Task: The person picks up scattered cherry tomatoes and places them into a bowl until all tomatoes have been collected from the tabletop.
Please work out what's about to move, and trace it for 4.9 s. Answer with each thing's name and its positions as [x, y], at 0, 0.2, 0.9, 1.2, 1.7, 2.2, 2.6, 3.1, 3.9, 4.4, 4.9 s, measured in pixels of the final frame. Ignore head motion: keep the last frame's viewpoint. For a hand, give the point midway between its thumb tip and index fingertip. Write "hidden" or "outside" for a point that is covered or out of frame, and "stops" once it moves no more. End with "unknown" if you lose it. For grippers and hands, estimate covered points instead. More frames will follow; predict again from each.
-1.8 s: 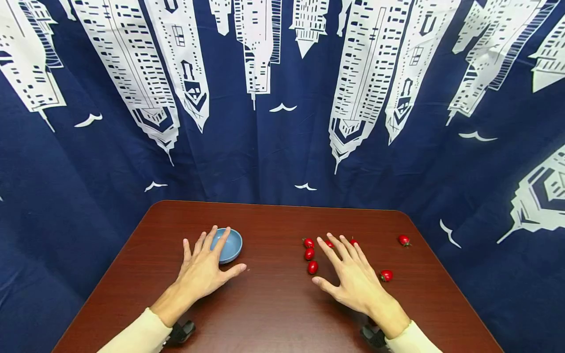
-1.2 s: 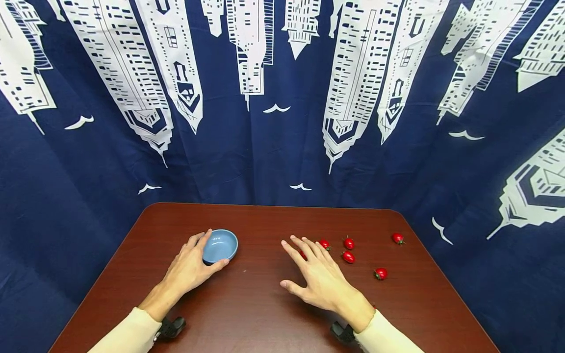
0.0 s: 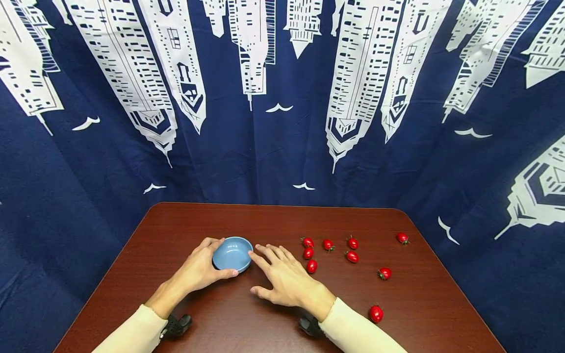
small blue bowl: [232, 256] [235, 258] [245, 263] [254, 267] [269, 270] [275, 271] stops
red cherry tomato: [376, 314] [376, 314] [376, 314] [376, 314] [376, 314] [376, 314] [376, 314] [376, 314] [376, 314] [368, 307] [354, 294]
left hand: [237, 256] [240, 257] [250, 263] [257, 267] [272, 270] [278, 270] stops
right hand: [257, 270] [258, 272] [269, 279] [277, 281] [293, 285] [300, 284] [309, 281] [340, 287] [373, 312] [370, 308] [356, 296]

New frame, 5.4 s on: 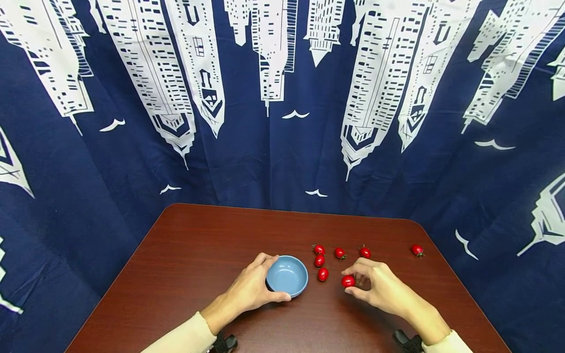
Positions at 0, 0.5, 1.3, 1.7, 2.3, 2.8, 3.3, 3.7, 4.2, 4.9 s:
red cherry tomato: [349, 281] [322, 266] [290, 266] [286, 265] [284, 276] stops
right hand: [350, 284] [326, 270] [294, 268] [289, 266] [290, 264] [296, 262] [308, 260] [321, 263] [325, 273] [325, 279]

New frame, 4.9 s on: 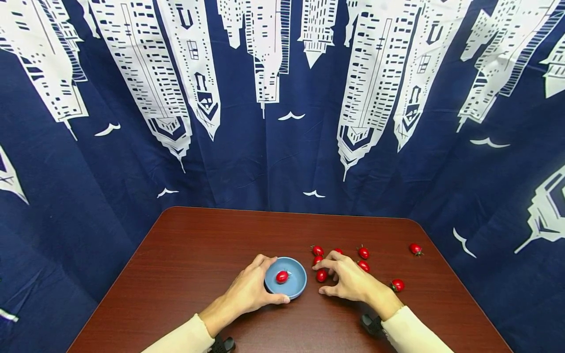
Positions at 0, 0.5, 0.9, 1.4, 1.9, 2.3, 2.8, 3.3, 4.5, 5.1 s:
red cherry tomato: [321, 276] [324, 277] [324, 275] [323, 271] [314, 268] [301, 267] [294, 267] [292, 268] [282, 286] [282, 286]
right hand: [323, 280] [325, 280] [324, 278] [323, 273] [314, 270] [302, 271] [295, 271] [293, 273] [296, 268] [308, 266]

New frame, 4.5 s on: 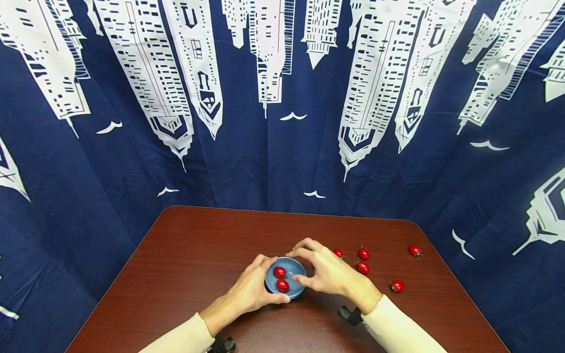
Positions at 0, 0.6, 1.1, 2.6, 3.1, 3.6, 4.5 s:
red cherry tomato: [397, 285] [397, 285] [397, 285] [397, 285] [396, 282] [393, 279] [374, 268]
right hand: [296, 268] [309, 266] [330, 265] [390, 285] [394, 286] [391, 282] [373, 269]

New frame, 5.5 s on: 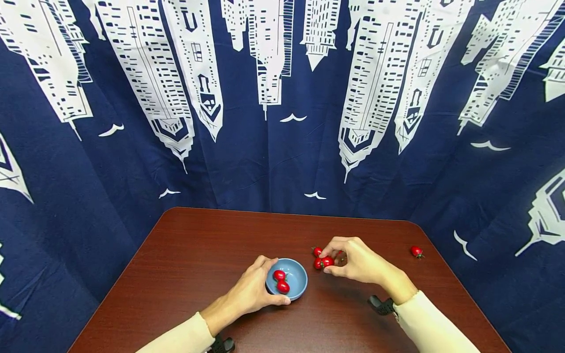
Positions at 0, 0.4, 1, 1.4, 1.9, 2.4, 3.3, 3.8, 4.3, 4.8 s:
red cherry tomato: [328, 262] [308, 261] [293, 264] [290, 264] [290, 272] stops
right hand: [329, 265] [310, 265] [295, 268] [293, 269] [291, 268] [293, 265] [329, 247] [358, 240] [383, 238] [404, 243]

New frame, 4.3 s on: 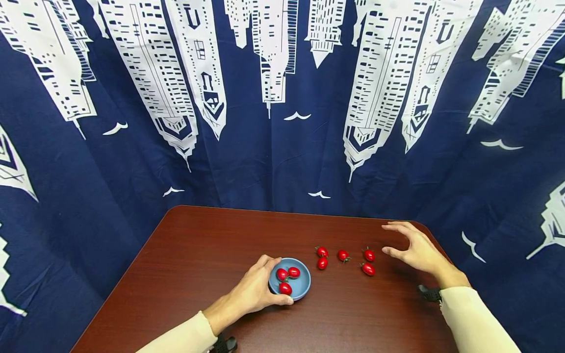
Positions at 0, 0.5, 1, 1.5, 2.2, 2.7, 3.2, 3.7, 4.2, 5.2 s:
red cherry tomato: [422, 253] [422, 253] [422, 253] [420, 254] [421, 254] [419, 253] [412, 251] [394, 250] [365, 252] [309, 266]
right hand: [389, 239] [410, 244] [417, 250] [419, 254] [422, 254] [420, 251] [413, 251] [396, 251] [365, 254] [312, 267]

